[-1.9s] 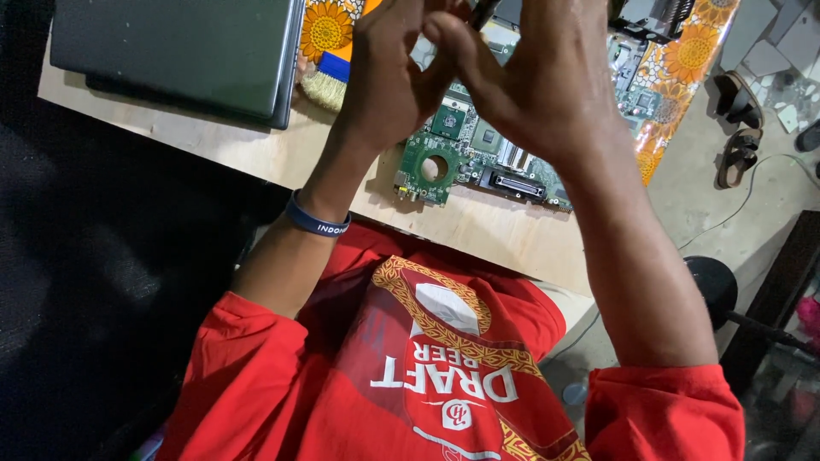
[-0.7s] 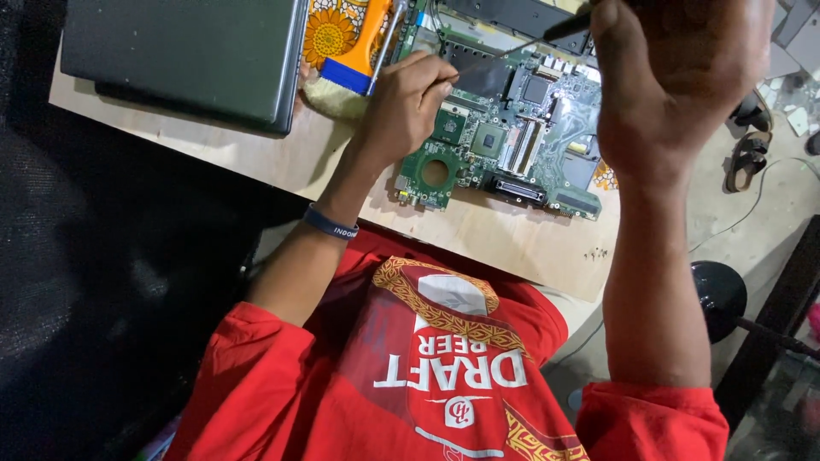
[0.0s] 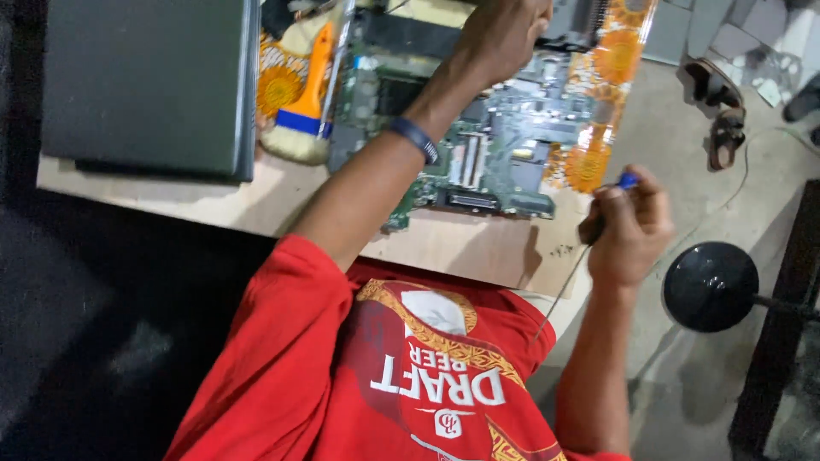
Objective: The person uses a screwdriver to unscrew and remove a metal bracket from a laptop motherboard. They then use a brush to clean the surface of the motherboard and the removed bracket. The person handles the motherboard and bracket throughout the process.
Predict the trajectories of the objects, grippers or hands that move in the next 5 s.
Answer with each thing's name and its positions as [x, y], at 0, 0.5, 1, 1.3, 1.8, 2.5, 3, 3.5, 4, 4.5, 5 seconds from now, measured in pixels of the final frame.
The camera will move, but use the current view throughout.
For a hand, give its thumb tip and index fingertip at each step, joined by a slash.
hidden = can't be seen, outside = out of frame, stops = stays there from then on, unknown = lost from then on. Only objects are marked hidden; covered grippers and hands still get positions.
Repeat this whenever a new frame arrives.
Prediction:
green laptop motherboard: [477, 138] [477, 138] [477, 138] [477, 138] [464, 144] [473, 140] [491, 84] [470, 102] [478, 130] [469, 128] [458, 121]
black screwdriver with blue cap: [593, 230] [574, 259] [580, 230] [560, 216] [548, 241] [559, 240] [628, 167] [452, 216] [440, 211] [446, 213] [567, 245]
right hand: [611, 189]/[630, 173] [592, 228]/[609, 210] [571, 196]/[578, 181] [538, 190]/[550, 177] [534, 205]/[536, 208] [561, 193]/[552, 187] [656, 110]/[636, 73] [421, 209]/[436, 153] [406, 229]/[424, 171] [413, 233]/[435, 164] [532, 220]/[531, 225]

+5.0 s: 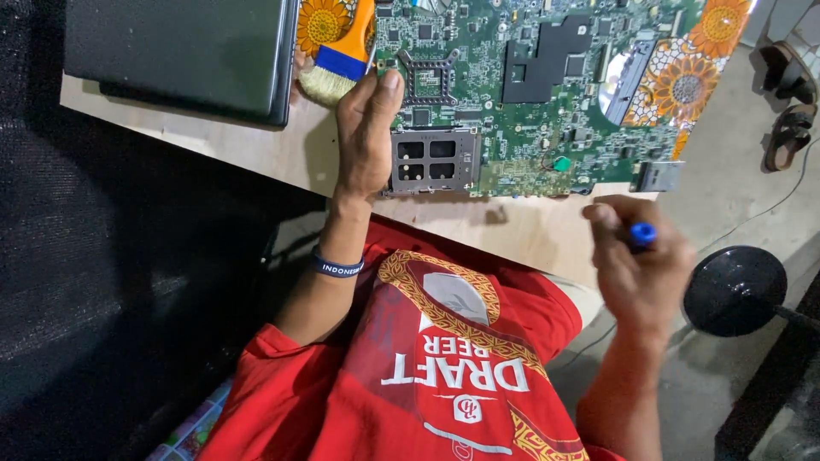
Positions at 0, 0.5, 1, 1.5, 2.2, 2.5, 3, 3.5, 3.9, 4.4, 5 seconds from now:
green laptop motherboard: [528, 83] [540, 81] [553, 88] [565, 88] [579, 84] [567, 88] [560, 85] [564, 82] [548, 80] [555, 82] [547, 94]
black screwdriver with blue cap: [635, 241] [564, 257] [554, 254] [554, 251] [556, 248] [559, 245] [561, 236] [558, 236] [549, 240] [558, 241] [562, 239]
left hand: [393, 86]/[396, 118] [390, 92]/[393, 123] [400, 95]/[402, 127] [446, 154]/[397, 105] [432, 158]/[419, 117] [454, 155]/[422, 135] [457, 173]/[444, 155] [450, 172]/[441, 180] [454, 170]/[423, 184] [476, 218]/[453, 143] [481, 220]/[456, 161]
right hand: [599, 207]/[595, 212] [557, 202]/[547, 233] [548, 206]/[542, 254] [557, 204]/[545, 235] [559, 198]/[544, 231] [570, 197]/[574, 217] [582, 187]/[589, 205] [581, 189]/[584, 199] [567, 191]/[579, 196] [576, 188]/[598, 219] [581, 186]/[592, 221]

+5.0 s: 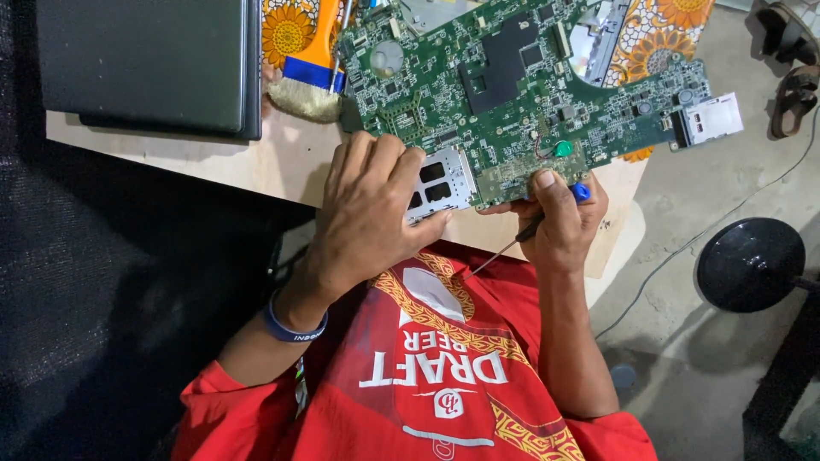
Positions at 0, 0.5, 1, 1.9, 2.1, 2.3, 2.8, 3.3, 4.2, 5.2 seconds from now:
green laptop motherboard: [502, 85] [492, 90] [498, 96] [503, 84] [519, 89] [515, 91] [515, 93] [510, 92] [508, 91] [497, 95]
black screwdriver with blue cap: [530, 229] [530, 229] [540, 214] [520, 201] [500, 215] [497, 205] [492, 207] [493, 205] [501, 203] [487, 222]
left hand: [449, 217]/[415, 161] [450, 218]/[426, 167] [474, 233]/[442, 179] [478, 203]/[447, 157] [477, 196]/[451, 152] [479, 200]/[453, 160] [473, 200]/[446, 159] [478, 202]/[443, 168] [454, 202]/[447, 145] [425, 205]/[430, 159]
right hand: [544, 174]/[560, 208] [544, 174]/[566, 208] [573, 172]/[598, 180] [554, 144]/[543, 162] [515, 157]/[531, 167] [528, 158]/[534, 171] [520, 152]/[523, 176] [511, 147]/[516, 172] [529, 154]/[525, 176] [506, 173]/[516, 189]

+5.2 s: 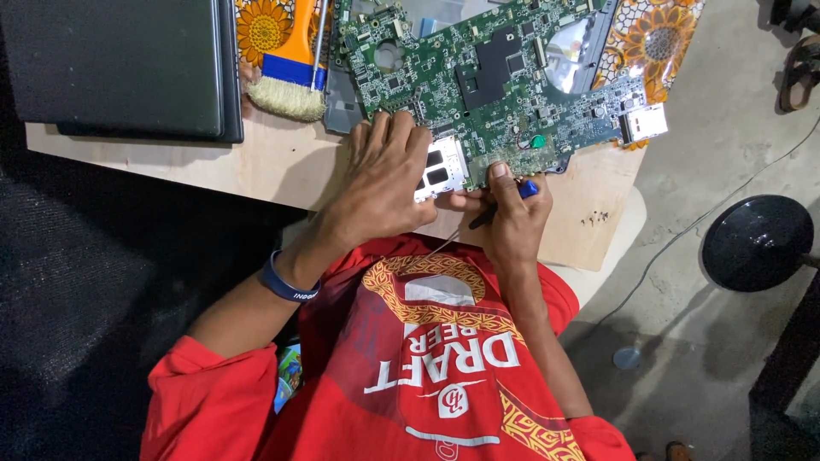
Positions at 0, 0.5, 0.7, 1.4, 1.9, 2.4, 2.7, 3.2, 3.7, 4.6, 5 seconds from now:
green laptop motherboard: [489, 85] [497, 87] [497, 88] [499, 91] [505, 88] stops
left hand: [419, 203]/[422, 155] [434, 195]/[428, 143] [430, 188]/[429, 141] [421, 191]/[428, 139] [430, 195]/[437, 134] [409, 197]/[422, 135] [416, 197]/[422, 142] [409, 195]/[420, 142] [406, 192]/[417, 143] [431, 188]/[429, 137] [441, 189]/[425, 131]
right hand: [501, 167]/[513, 183] [492, 177]/[493, 190] [485, 182]/[485, 196] [489, 183]/[490, 199] [500, 174]/[504, 191] [506, 174]/[512, 187] [506, 177]/[514, 193] [509, 173]/[514, 194] [501, 172]/[505, 190] [500, 174]/[503, 191] [496, 176]/[495, 195]

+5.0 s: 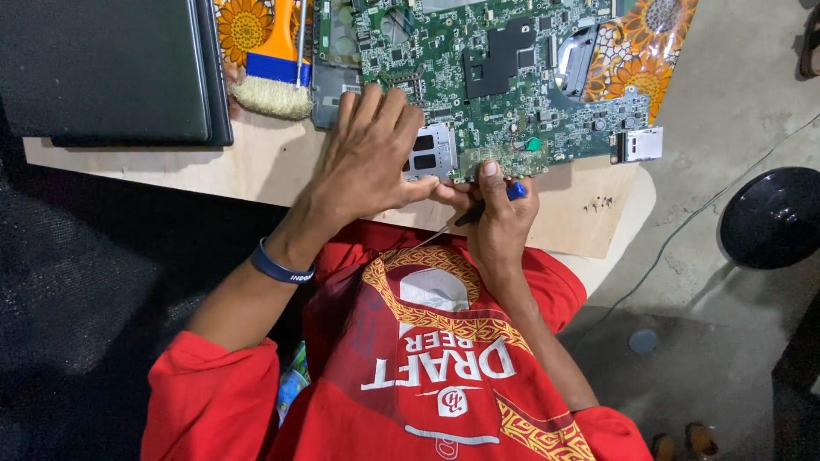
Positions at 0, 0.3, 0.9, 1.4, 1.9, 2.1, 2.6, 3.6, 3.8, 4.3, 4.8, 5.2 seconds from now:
green laptop motherboard: [497, 77] [498, 76] [497, 71] [484, 73] [482, 67] [482, 67] [482, 67] [482, 67] [482, 67] [485, 70] [492, 73] [490, 79]
black screwdriver with blue cap: [471, 213] [472, 213] [489, 222] [719, 228] [436, 142] [309, 121] [272, 156] [271, 91] [279, 80] stops
orange-handled paintbrush: [278, 47] [278, 47] [278, 47] [278, 47] [278, 47] [278, 47] [287, 21] [700, 165] [634, 204] [593, 198] [582, 188] [583, 192]
left hand: [433, 183]/[412, 124] [431, 185]/[416, 119] [422, 166]/[409, 112] [405, 162]/[399, 103] [377, 207]/[390, 190] [289, 179]/[290, 173] [272, 214]/[273, 205] [263, 167]/[268, 146] [281, 157]/[276, 140] [370, 137]/[360, 134] [382, 139]/[379, 135] [374, 149]/[371, 144]
right hand: [488, 167]/[488, 186] [486, 165]/[476, 187] [506, 177]/[480, 181] outside/[768, 148] [484, 131]/[482, 88] [454, 104]/[456, 73] outside [746, 147]/[742, 126] [653, 175]/[660, 161] [600, 163]/[609, 154] [596, 158]/[611, 160] [595, 157]/[612, 162]

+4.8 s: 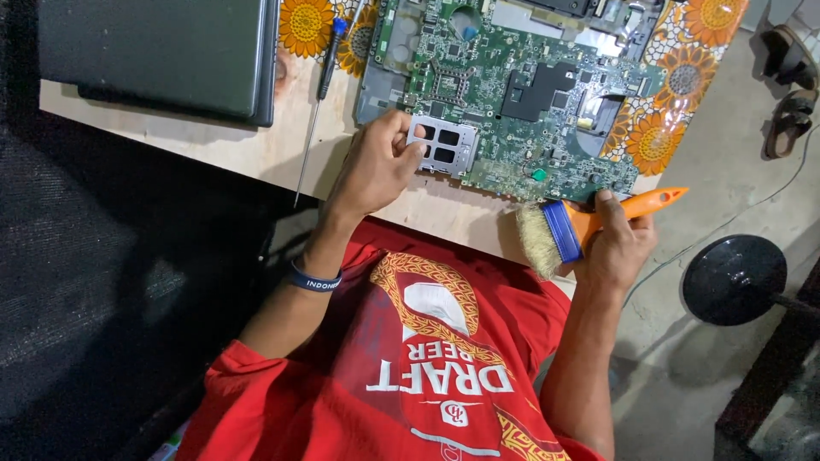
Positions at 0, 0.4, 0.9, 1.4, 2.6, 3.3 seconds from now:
green laptop motherboard: [528, 105] [526, 110] [523, 110] [523, 110] [537, 130] [536, 147]
orange-handled paintbrush: [588, 223] [590, 227] [584, 230] [581, 230] [593, 292] [607, 297]
left hand: [417, 148]/[414, 143] [407, 156]/[405, 151] [410, 153]/[404, 150] [404, 156]/[401, 129] [424, 204]/[439, 144] [422, 234]/[436, 166]
right hand: [605, 197]/[619, 201] [607, 196]/[620, 203] [606, 197]/[617, 205] [603, 198]/[614, 206] [630, 260]/[672, 263] [648, 270]/[671, 264]

